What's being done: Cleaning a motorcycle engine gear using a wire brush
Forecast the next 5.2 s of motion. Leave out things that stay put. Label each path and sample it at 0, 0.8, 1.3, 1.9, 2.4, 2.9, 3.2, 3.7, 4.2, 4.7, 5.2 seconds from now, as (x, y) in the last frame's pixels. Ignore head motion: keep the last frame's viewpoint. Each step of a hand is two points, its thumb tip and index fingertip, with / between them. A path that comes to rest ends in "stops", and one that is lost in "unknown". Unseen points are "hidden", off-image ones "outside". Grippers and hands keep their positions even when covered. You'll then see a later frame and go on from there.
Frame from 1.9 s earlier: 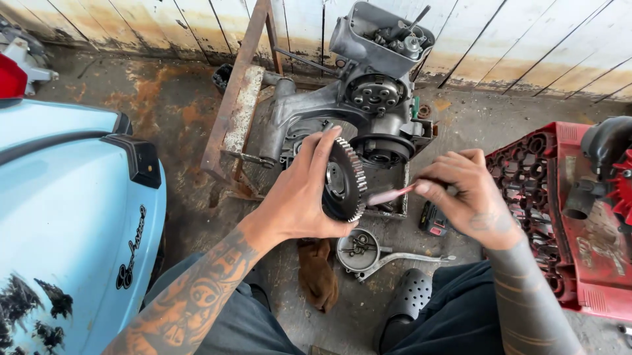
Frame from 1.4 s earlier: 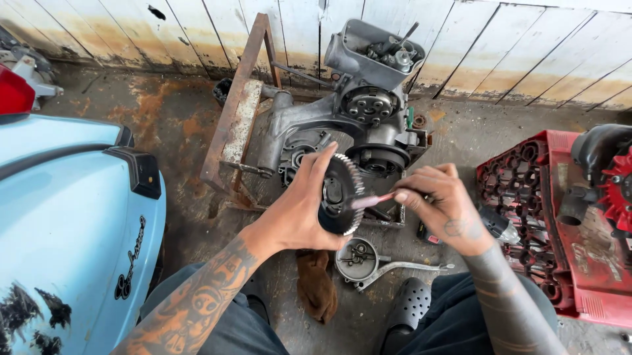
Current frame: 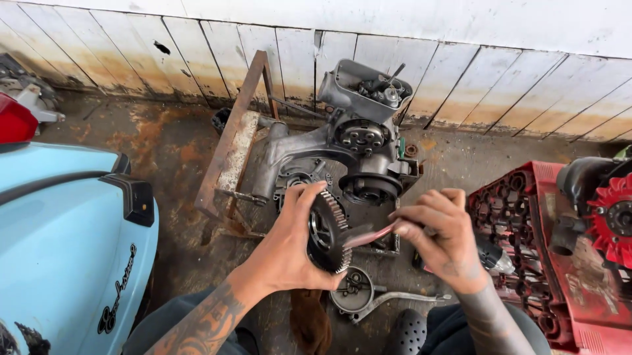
red-handled wire brush: (379, 233) (386, 222) (379, 226) (387, 220) (388, 217) (385, 220) (376, 229) (377, 231) (379, 232) (379, 229) (384, 226)
left hand: (340, 271)/(321, 179) (336, 267)/(314, 175) (335, 264)/(311, 174) (331, 263)/(310, 172) (331, 268)/(315, 176) (330, 273)/(319, 183) (330, 274)/(321, 185) (331, 277)/(328, 190) stops

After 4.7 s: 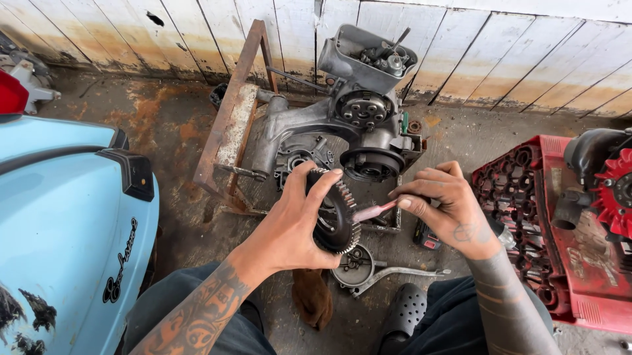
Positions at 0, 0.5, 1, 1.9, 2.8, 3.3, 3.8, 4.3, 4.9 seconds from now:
dark metal gear: (335, 212) (335, 212) (329, 218) (333, 218) (329, 217) (330, 216) (324, 214) (321, 203) (318, 201)
red-handled wire brush: (383, 207) (389, 204) (392, 213) (392, 212) (383, 223) (390, 212) (386, 199) (380, 211) (385, 205)
left hand: (335, 256)/(335, 170) (333, 258)/(333, 169) (326, 264)/(330, 176) (330, 264)/(333, 174) (330, 260)/(328, 175) (328, 261)/(328, 174) (335, 261)/(319, 163) (335, 249)/(308, 155) (333, 246)/(302, 152)
right hand: (398, 203)/(396, 198) (403, 198)/(402, 195) (405, 208)/(411, 200) (405, 206)/(407, 198) (396, 215)/(394, 207) (399, 207)/(399, 201) stops

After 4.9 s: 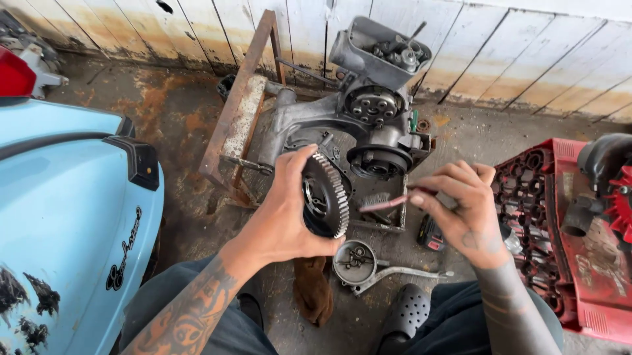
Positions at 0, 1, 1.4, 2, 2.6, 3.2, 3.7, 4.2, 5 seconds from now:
dark metal gear: (325, 195) (325, 202) (327, 195) (321, 194) (320, 188) stops
red-handled wire brush: (393, 202) (383, 221) (388, 206) (389, 202) (389, 204) (389, 201) (382, 205) (379, 214) (382, 207)
left hand: (339, 242)/(311, 145) (335, 248)/(313, 151) (331, 241)/(315, 151) (337, 241)/(308, 143) (335, 233)/(304, 138) (340, 226)/(301, 138) (343, 225)/(301, 140) (343, 229)/(302, 141) (344, 228)/(296, 144)

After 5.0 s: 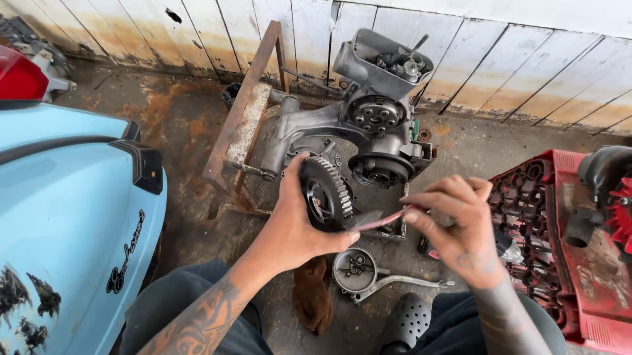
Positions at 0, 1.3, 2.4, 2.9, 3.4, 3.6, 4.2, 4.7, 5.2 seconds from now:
dark metal gear: (326, 195) (371, 219) (325, 200) (329, 201) (315, 200) (319, 215) (326, 240) (193, 280) (137, 285)
red-handled wire brush: (387, 220) (426, 209) (392, 213) (378, 217) (394, 200) (404, 197) (439, 150) (320, 258) (338, 258)
brown rag: (313, 296) (313, 296) (313, 296) (313, 296) (313, 296) (313, 296) (313, 296) (313, 296) (322, 286)
left hand: (349, 240)/(303, 156) (321, 206)/(353, 207) (346, 243)/(322, 142) (345, 241)/(323, 153) (337, 248)/(309, 152) (337, 263)/(315, 161) (347, 289)/(323, 178) (229, 323)/(166, 229) outside/(118, 243)
right hand: (400, 216)/(401, 203) (394, 224)/(387, 207) (407, 215)/(394, 215) (394, 222)/(393, 204) (407, 210)/(407, 197) (413, 203)/(409, 196) (453, 176)/(445, 161) (317, 272)/(327, 272) (336, 276)/(333, 276)

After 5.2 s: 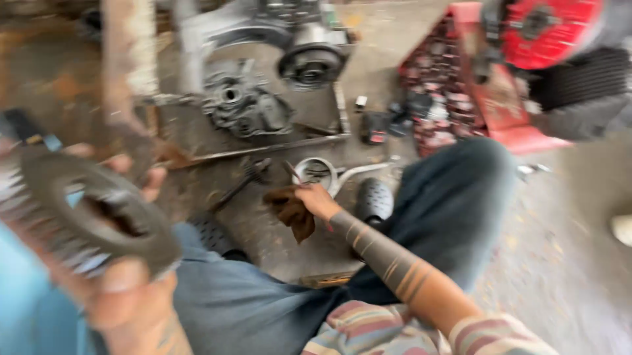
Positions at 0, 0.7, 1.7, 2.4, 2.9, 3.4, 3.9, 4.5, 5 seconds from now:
dark metal gear: (89, 209) (232, 166) (440, 146) (393, 157) (404, 143) (406, 142) (401, 143) (400, 140) (400, 150)
red-handled wire brush: (296, 177) (514, 179) (472, 146) (436, 138) (436, 186) (417, 159) (414, 175) (428, 187) (417, 185)
brown rag: (290, 210) (430, 172) (463, 145) stops
left hand: (126, 285)/(32, 171) (260, 202)/(178, 95) (440, 190)/(450, 110) (402, 177)/(407, 143) (407, 167)/(413, 136) (408, 164)/(414, 140) (400, 168)/(412, 137) (403, 161)/(406, 136) (398, 178)/(416, 142)
right hand: (301, 194)/(298, 196) (493, 178)/(480, 156) (469, 162)/(453, 153) (404, 163)/(410, 140) (442, 211)/(444, 179) (435, 202)/(428, 163) (434, 216)/(423, 178) (442, 224)/(437, 192) (435, 222)/(428, 188)

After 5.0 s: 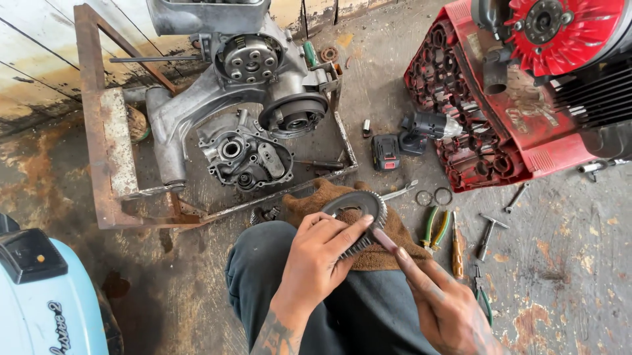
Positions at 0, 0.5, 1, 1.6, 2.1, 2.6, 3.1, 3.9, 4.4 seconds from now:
dark metal gear: (354, 221) (355, 210) (363, 214) (368, 216) (368, 216) (377, 231) (391, 239) (392, 227) (394, 225)
red-handled wire brush: (390, 246) (379, 241) (385, 226) (386, 232) (397, 238) (439, 259) (414, 253) (406, 248) (437, 256)
left hand: (358, 251)/(367, 213) (359, 238)/(363, 205) (368, 239)/(369, 213) (372, 237)/(372, 214) (375, 241)/(376, 217) (385, 252)/(380, 227) (391, 263)/(394, 240) (393, 250)/(396, 226) (392, 248)/(397, 224)
right hand: (417, 287)/(399, 253) (411, 281)/(391, 247) (417, 274)/(398, 235) (417, 278)/(401, 239) (421, 281)/(410, 246) (445, 292)/(445, 265) (426, 291)/(420, 260) (431, 300)/(417, 261) (448, 302)/(442, 266)

